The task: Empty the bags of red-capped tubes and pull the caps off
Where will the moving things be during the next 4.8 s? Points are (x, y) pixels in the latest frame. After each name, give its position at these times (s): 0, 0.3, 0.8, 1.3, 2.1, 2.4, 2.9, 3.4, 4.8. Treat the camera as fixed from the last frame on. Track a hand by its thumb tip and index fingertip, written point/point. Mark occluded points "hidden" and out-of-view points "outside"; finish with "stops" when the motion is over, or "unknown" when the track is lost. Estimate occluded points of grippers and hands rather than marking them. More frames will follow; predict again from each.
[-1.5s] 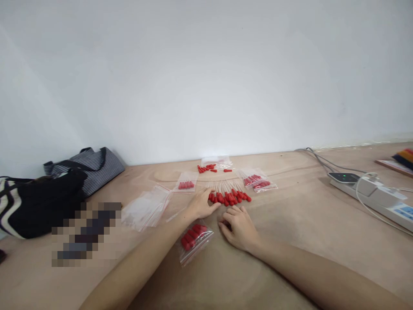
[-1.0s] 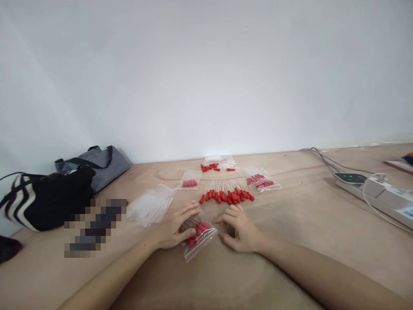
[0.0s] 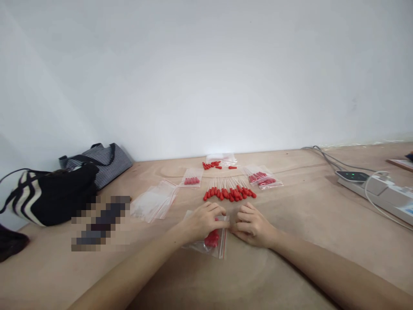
left hand: (221, 224)/(228, 227) (222, 222)/(222, 228) (219, 221)/(222, 229) (216, 218)/(218, 226) (221, 217)/(220, 219) (220, 219)/(216, 222) (206, 258)/(209, 221) (210, 252)/(216, 221) (207, 244)/(211, 217)
right hand: (233, 228)/(237, 233) (230, 230)/(229, 232) (228, 228)/(229, 232) (228, 226)/(231, 231) (226, 220)/(229, 226) (224, 220)/(227, 226) (226, 227)/(225, 230) (221, 220)/(225, 228) (216, 242)/(219, 223)

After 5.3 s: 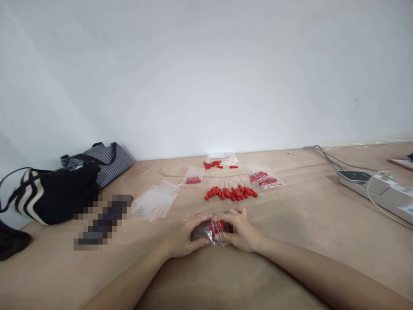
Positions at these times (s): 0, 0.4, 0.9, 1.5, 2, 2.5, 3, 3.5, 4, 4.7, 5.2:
bunch of red-capped tubes: hidden (215, 229) (227, 217) (230, 221) (228, 196) (205, 200) (203, 189) (201, 191) (204, 191) stops
left hand: (209, 242)/(214, 218) (209, 243)/(213, 219) (207, 240)/(212, 217) (207, 239)/(212, 217) (209, 215)/(212, 210) (207, 188)/(206, 198) (209, 186)/(205, 190) (207, 189)/(201, 189) (207, 191)/(202, 192) (203, 234)/(207, 217) (203, 243)/(206, 216)
right hand: (216, 237)/(213, 229) (221, 233)/(220, 231) (233, 218)/(231, 216) (232, 229)/(228, 221) (237, 201)/(238, 198) (221, 221)/(216, 210) (228, 226)/(222, 221) (229, 228)/(222, 221) (223, 232)/(221, 231) (219, 237)/(214, 232) (212, 238)/(214, 223)

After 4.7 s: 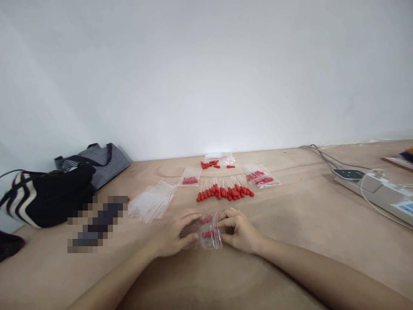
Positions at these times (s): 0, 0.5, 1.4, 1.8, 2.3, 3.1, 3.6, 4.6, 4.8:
bunch of red-capped tubes: (200, 228) (202, 230) (223, 224) (245, 186) (216, 207) (200, 190) (198, 191) stops
left hand: (198, 234)/(204, 217) (198, 244)/(202, 217) unknown
right hand: (215, 237)/(210, 232) (208, 238)/(210, 223) (234, 228)/(224, 224) (252, 190)/(249, 185) (223, 219)/(218, 207) (226, 225)/(218, 222) (227, 227)/(219, 226) stops

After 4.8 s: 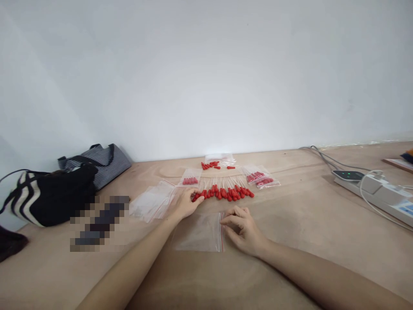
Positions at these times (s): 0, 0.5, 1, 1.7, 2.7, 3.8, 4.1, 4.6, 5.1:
clear zip bag: (199, 232) (199, 232) (195, 242) (156, 201) stops
clear zip bag: (190, 177) (190, 177) (190, 177) (190, 177) (190, 176) (200, 225) (205, 230) (204, 226) (206, 224)
left hand: (202, 197)/(201, 195) (202, 203)/(200, 195) (195, 235)/(195, 224) (165, 184)/(166, 182) (194, 184)/(196, 180) (208, 226)/(209, 230) (222, 227)/(218, 237) (222, 221)/(219, 232) (222, 221)/(220, 230)
right hand: (228, 227)/(220, 226) (233, 230)/(220, 226) (231, 230)/(221, 230) (229, 229)/(222, 230) (228, 230)/(221, 231) (229, 228)/(223, 229) (230, 223)/(229, 223) (226, 221)/(233, 229) (230, 220)/(235, 227)

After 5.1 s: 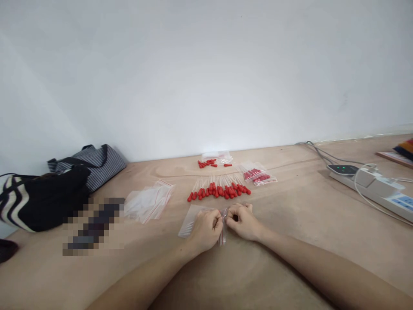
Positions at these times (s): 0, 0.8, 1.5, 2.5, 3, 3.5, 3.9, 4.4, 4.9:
bunch of red-capped tubes: hidden hidden hidden hidden hidden (210, 221) (223, 209) (245, 191) (236, 183)
left hand: (219, 219)/(217, 228) (217, 215)/(216, 224) (204, 232)/(208, 210) (203, 229)/(208, 212) stops
right hand: (228, 218)/(232, 225) (228, 215)/(231, 226) (220, 224)/(219, 213) (218, 231)/(219, 215) (214, 232)/(220, 218) (214, 228)/(217, 226) (229, 213)/(224, 208) (250, 189)/(249, 187) (238, 183)/(235, 182)

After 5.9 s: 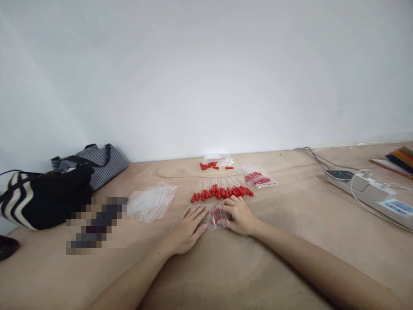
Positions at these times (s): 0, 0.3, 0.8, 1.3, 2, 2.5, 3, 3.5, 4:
clear zip bag: (209, 218) (209, 218) (210, 218) (209, 221) (183, 210) (157, 200) (153, 200) stops
clear zip bag: (261, 179) (261, 179) (261, 179) (261, 179) (261, 179) (261, 179) (261, 179) (259, 179) (241, 192)
bunch of red-capped tubes: (210, 217) (211, 218) (224, 214) (242, 172) (208, 189) (211, 187) hidden hidden hidden
left hand: (207, 225)/(210, 211) (207, 227)/(210, 211) (206, 226)/(209, 211) (200, 220)/(200, 209) (174, 205)/(168, 187) (159, 186)/(156, 178) (180, 194)/(179, 185) (212, 202)/(206, 188) (203, 199)/(201, 187)
right hand: (217, 224)/(215, 212) (216, 223)/(220, 216) (227, 219)/(226, 218) (243, 171)/(243, 170) (202, 194)/(205, 193) (217, 201)/(218, 200) (259, 175)/(261, 176) (261, 171)/(261, 175) (254, 178)/(256, 182)

